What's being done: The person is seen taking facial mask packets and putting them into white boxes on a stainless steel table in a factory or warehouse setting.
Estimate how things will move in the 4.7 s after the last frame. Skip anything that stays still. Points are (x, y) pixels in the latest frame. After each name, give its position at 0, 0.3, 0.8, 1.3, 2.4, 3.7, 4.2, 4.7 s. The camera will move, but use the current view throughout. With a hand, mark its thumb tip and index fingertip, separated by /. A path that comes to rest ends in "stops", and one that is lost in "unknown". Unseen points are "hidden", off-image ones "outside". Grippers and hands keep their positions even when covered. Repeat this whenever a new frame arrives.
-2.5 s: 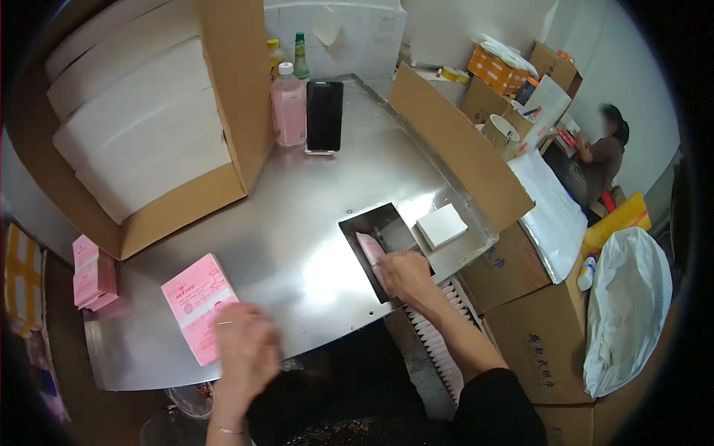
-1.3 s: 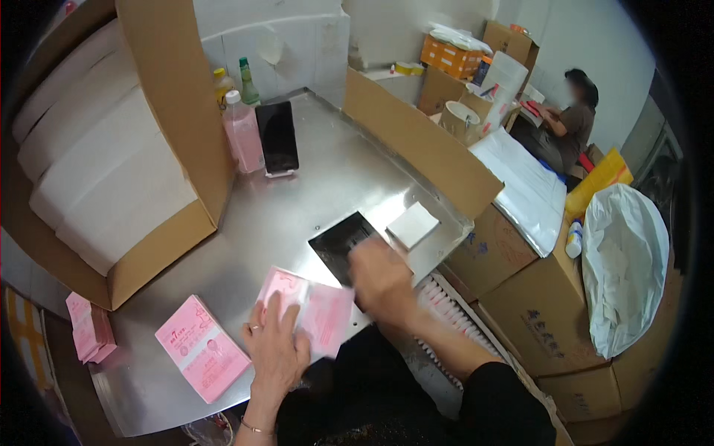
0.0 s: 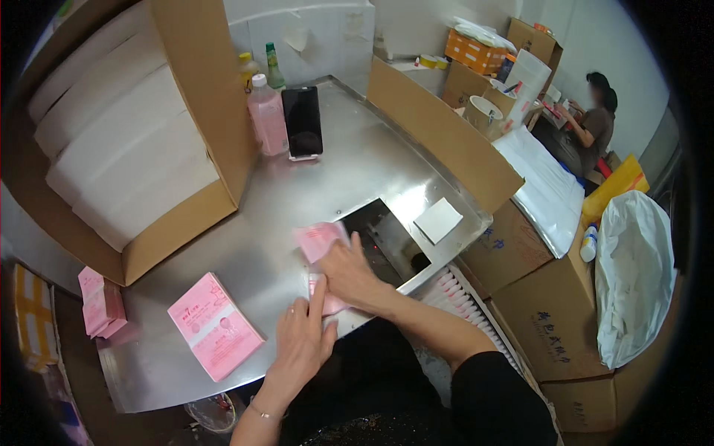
pink plastic tissue wrapper: (327, 265) (376, 255) (402, 250) hidden hidden hidden hidden hidden
stack of white tissues: hidden hidden hidden (159, 93) (159, 94) (336, 184) (399, 152) (407, 158)
stack of white tissues: hidden hidden hidden (124, 119) (126, 122) (296, 202) (304, 200) (307, 197)
stack of white tissues: hidden hidden hidden (98, 146) (100, 147) (253, 220) (258, 221) (261, 218)
stack of white tissues: hidden hidden hidden (70, 174) (75, 172) (211, 238) (214, 244) (222, 238)
left hand: (333, 323)/(317, 283) (330, 350)/(320, 320) (285, 344)/(255, 322) (123, 208)/(81, 195) (96, 168)/(70, 155) (233, 246)/(203, 222) (217, 246)/(184, 243) (235, 246)/(203, 226)
right hand: (326, 272)/(320, 259) (382, 260)/(382, 257) (434, 229)/(435, 217) (161, 146)/(178, 101) (156, 118)/(168, 76) (340, 219)/(338, 186) (395, 186)/(403, 160) (319, 222)/(323, 194)

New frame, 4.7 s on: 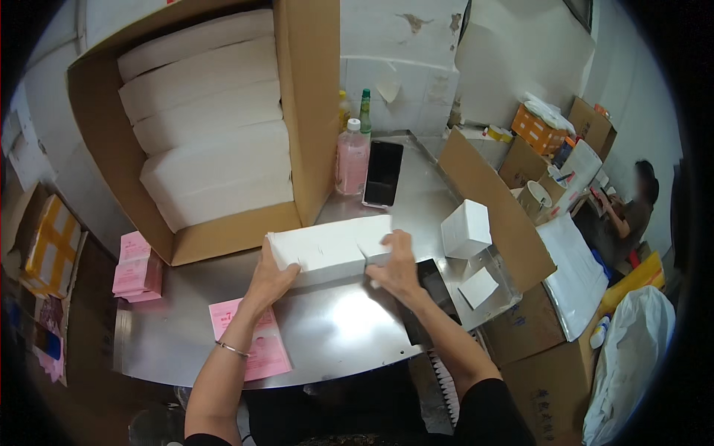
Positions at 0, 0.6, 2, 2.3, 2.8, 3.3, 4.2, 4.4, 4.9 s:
pink plastic tissue wrapper: (251, 338) (251, 338) (251, 338) (251, 338) (251, 338) (248, 317) (370, 331) (359, 319) (355, 320)
thin stack of white tissues: (477, 288) (477, 288) (507, 291) (480, 288) (495, 247) (481, 249) (426, 279) hidden hidden
stack of white tissues: (465, 230) (465, 230) (496, 271) (477, 260) stops
stack of white tissues: (374, 242) (433, 228) (470, 253) (462, 238) stops
stack of white tissues: (331, 250) (336, 244) (447, 234) (451, 214) stops
stack of white tissues: (289, 255) (298, 246) (429, 215) (437, 195) stops
left hand: (295, 266)/(267, 237) (328, 256)/(269, 230) (413, 217)/(412, 219) (414, 206)/(397, 202) (294, 368)/(285, 337) (232, 335)/(227, 304) (367, 355)/(366, 338) (359, 359)/(350, 321) (364, 348)/(350, 323)
right hand: (375, 266)/(387, 242) (323, 272)/(334, 246) (498, 296)/(490, 293) (479, 296)/(470, 297) (475, 264)/(478, 249) (463, 262)/(468, 260) (424, 304)/(420, 286) (362, 349)/(357, 335) (469, 263)/(473, 257)

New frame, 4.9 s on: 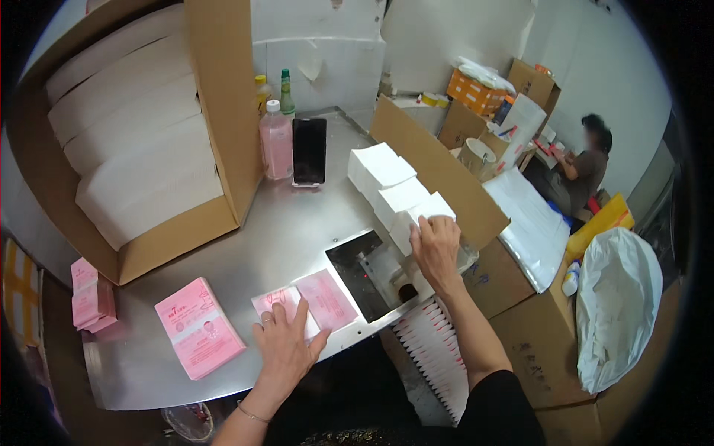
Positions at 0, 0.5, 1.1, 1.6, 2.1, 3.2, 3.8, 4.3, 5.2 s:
pink plastic tissue wrapper: (305, 307) (324, 317) (358, 276) (389, 276) hidden hidden hidden hidden hidden
pink plastic tissue wrapper: (199, 327) (199, 327) (199, 327) (200, 330) (319, 320) (327, 307) (331, 312) (331, 312) (363, 281)
left hand: (322, 333)/(301, 310) (319, 343)/(315, 317) (284, 364)/(289, 350) (195, 346)/(190, 336) (310, 342)/(313, 317) (328, 331)/(316, 312) (332, 331)/(320, 318) (329, 332)/(322, 318) (223, 343)/(208, 325)
right hand: (415, 228)/(419, 221) (359, 310)/(350, 292) (369, 284)/(368, 279) (414, 222)/(418, 222) (405, 247)/(402, 229) (422, 230)/(424, 223) (424, 226)/(424, 222) (426, 226)/(425, 216) (372, 277)/(371, 275)

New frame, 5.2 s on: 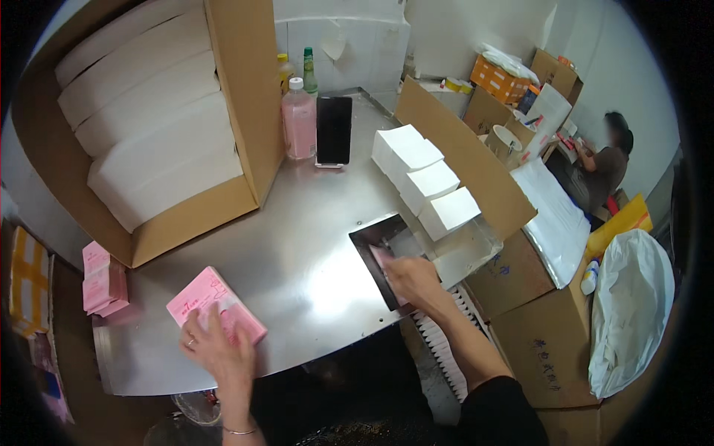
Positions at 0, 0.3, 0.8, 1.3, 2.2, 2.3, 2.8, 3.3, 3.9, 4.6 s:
pink plastic tissue wrapper: (386, 268) (409, 261) hidden hidden hidden hidden hidden hidden hidden hidden
pink plastic tissue wrapper: (215, 311) (218, 303) (322, 307) (338, 303) (346, 292) (343, 295) (344, 296) (396, 253) hidden hidden
pink plastic tissue wrapper: hidden hidden (219, 308) (219, 308) (219, 308) (219, 308) (219, 308) (219, 308) (332, 303) (335, 283)
left hand: (239, 328)/(225, 310) (222, 323)/(215, 309) (331, 316)/(322, 317) (336, 339)/(328, 303) (353, 319)/(328, 298) (350, 318)/(332, 300) (345, 331)/(342, 287) (238, 343)/(235, 329) (334, 324)/(335, 313) (349, 326)/(329, 286)
right hand: (395, 264)/(394, 262) (436, 215)/(442, 217) (447, 217)/(447, 210) (342, 349)/(328, 332) (446, 221)/(446, 218) (450, 223)/(448, 213) (343, 309)/(333, 293) (421, 239)/(422, 229) (447, 219)/(448, 216) (333, 308)/(332, 300)

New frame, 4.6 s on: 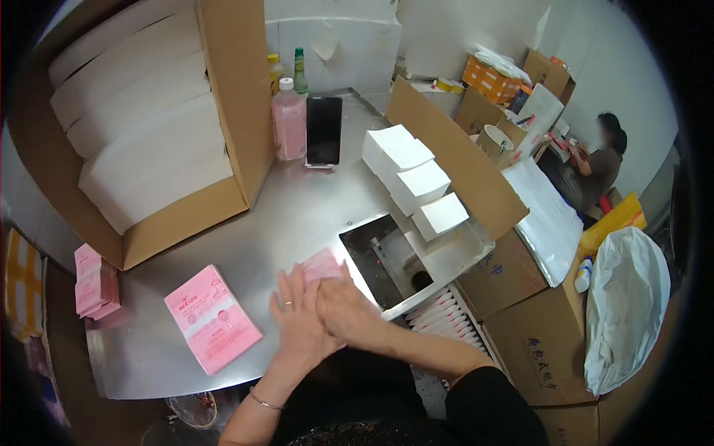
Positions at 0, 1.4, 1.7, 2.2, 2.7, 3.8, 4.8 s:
pink plastic tissue wrapper: (324, 284) (353, 271) (389, 255) (406, 273) hidden hidden hidden
pink plastic tissue wrapper: (212, 318) (212, 318) (212, 318) (320, 307) (344, 311) (354, 311) (401, 265)
left hand: (339, 327)/(318, 288) (318, 339)/(327, 305) (236, 347)/(232, 338) (312, 328)/(316, 307) (338, 335)/(336, 320) (346, 339)/(341, 307) (212, 345)/(210, 332)
right hand: (322, 310)/(321, 302) (355, 272)/(353, 266) (404, 260)/(405, 253) (430, 225)/(433, 220) (394, 268)/(389, 251) (415, 253)/(411, 237) (429, 228)/(433, 226)

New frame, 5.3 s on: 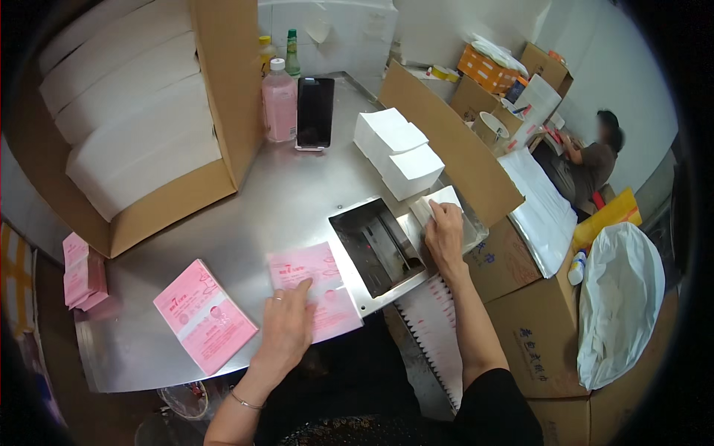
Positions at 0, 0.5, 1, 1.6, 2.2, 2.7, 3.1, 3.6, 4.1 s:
pink plastic tissue wrapper: (315, 293) (320, 277) (323, 283) (329, 276) (391, 242) hidden hidden hidden hidden
pink plastic tissue wrapper: (205, 316) (205, 316) (205, 316) (205, 316) (202, 311) (305, 289) (322, 287) (311, 282) (327, 287)
stack of white tissues: (437, 205) (437, 205) (437, 205) (437, 205) (437, 205) (437, 205) (437, 205) (431, 217) (434, 141)
left hand: (311, 308)/(312, 288) (332, 316)/(319, 275) (340, 307)/(317, 278) (331, 318)/(327, 270) (201, 342)/(196, 326) (299, 310)/(307, 294) (325, 325)/(313, 287) (322, 303)/(309, 274) (326, 305)/(315, 288)
right hand: (432, 216)/(430, 206) (319, 298)/(310, 277) (425, 219)/(427, 214) (328, 294)/(319, 275) (421, 225)/(424, 223) (433, 222)/(430, 210) (329, 314)/(324, 302) (406, 241)/(418, 231) (421, 167)/(419, 162)

